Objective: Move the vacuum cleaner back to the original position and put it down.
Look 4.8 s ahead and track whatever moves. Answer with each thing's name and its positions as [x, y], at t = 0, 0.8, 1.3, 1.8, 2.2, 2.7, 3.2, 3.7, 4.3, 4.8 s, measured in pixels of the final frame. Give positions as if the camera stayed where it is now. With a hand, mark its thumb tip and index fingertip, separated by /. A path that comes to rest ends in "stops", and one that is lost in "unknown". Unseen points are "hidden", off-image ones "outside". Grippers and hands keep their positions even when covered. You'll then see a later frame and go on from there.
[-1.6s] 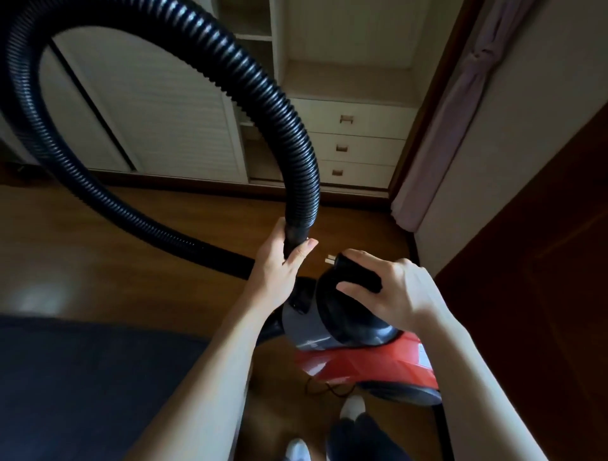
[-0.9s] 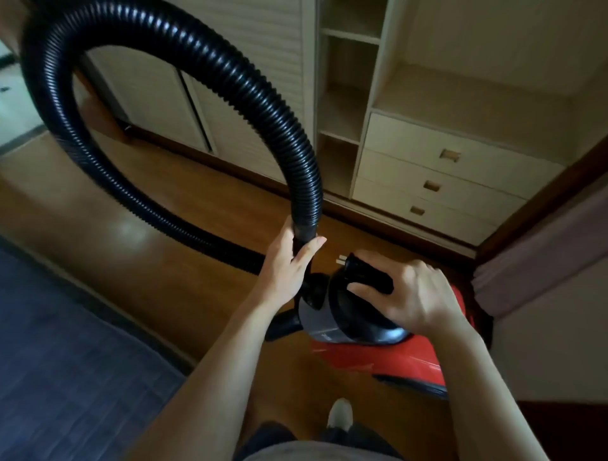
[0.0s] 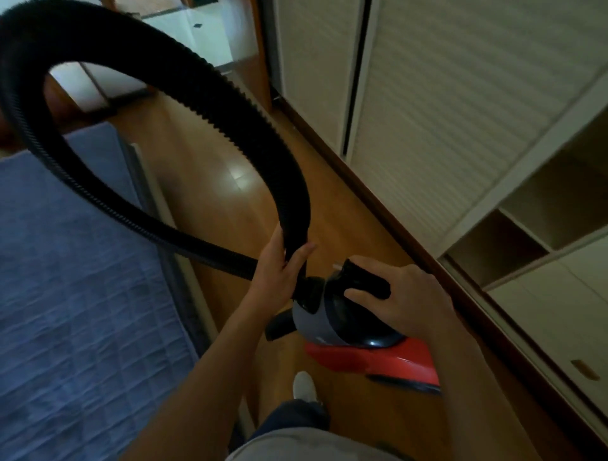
red and black vacuum cleaner with hose: [363, 333] [290, 138] [272, 69] [215, 21] outside outside outside outside outside outside
left hand: [310, 243]/[308, 230] [247, 94]/[243, 87] [223, 31]/[219, 32] outside outside outside outside outside outside outside
right hand: [349, 290]/[349, 255] [275, 110]/[274, 103] [258, 43]/[253, 39] outside outside outside outside outside outside outside

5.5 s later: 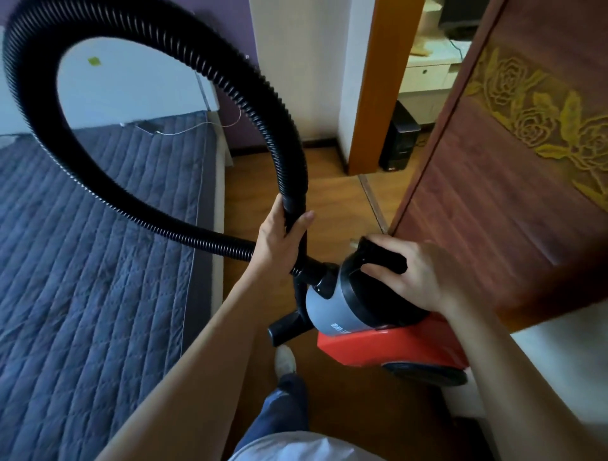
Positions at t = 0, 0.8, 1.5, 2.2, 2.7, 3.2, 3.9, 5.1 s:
red and black vacuum cleaner with hose: [380, 321] [289, 144] [297, 82] [279, 57] [273, 32] [284, 28] [291, 67] [285, 137]
left hand: [308, 213]/[303, 204] [250, 87]/[247, 86] [261, 46]/[259, 48] [251, 29]/[250, 30] [251, 10]/[250, 9] [260, 10]/[258, 8] [266, 55]/[263, 57] [273, 111]/[271, 109]
right hand: [365, 263]/[363, 236] [280, 109]/[286, 104] [287, 61]/[289, 61] [274, 42]/[275, 40] [269, 18]/[271, 19] [281, 18]/[281, 20] [289, 60]/[290, 64] [283, 128]/[284, 126]

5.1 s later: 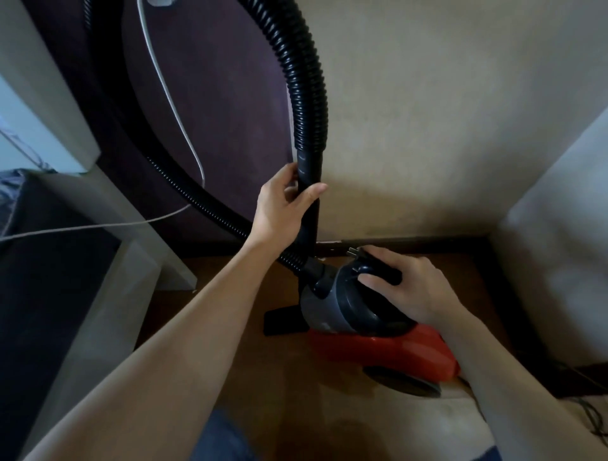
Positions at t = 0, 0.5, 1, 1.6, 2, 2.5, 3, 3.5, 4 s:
red and black vacuum cleaner with hose: [372, 325] [361, 347] [364, 346] [357, 335] [354, 335] [341, 341] [330, 319] [334, 314] [332, 311]
left hand: [322, 186]/[315, 177] [321, 195]/[314, 174] [357, 190]/[351, 173] [363, 180]/[351, 163] [361, 191]/[355, 174] [354, 201]/[342, 181] [343, 199]/[336, 180] [344, 199]/[332, 187] [343, 203]/[331, 190]
right hand: [362, 274]/[362, 244] [357, 301]/[361, 273] [375, 298]/[388, 278] [341, 286]/[348, 277] [336, 289]/[343, 280] [324, 299]/[332, 302] [318, 275]/[326, 272] [324, 284]/[334, 266] [319, 280]/[327, 269]

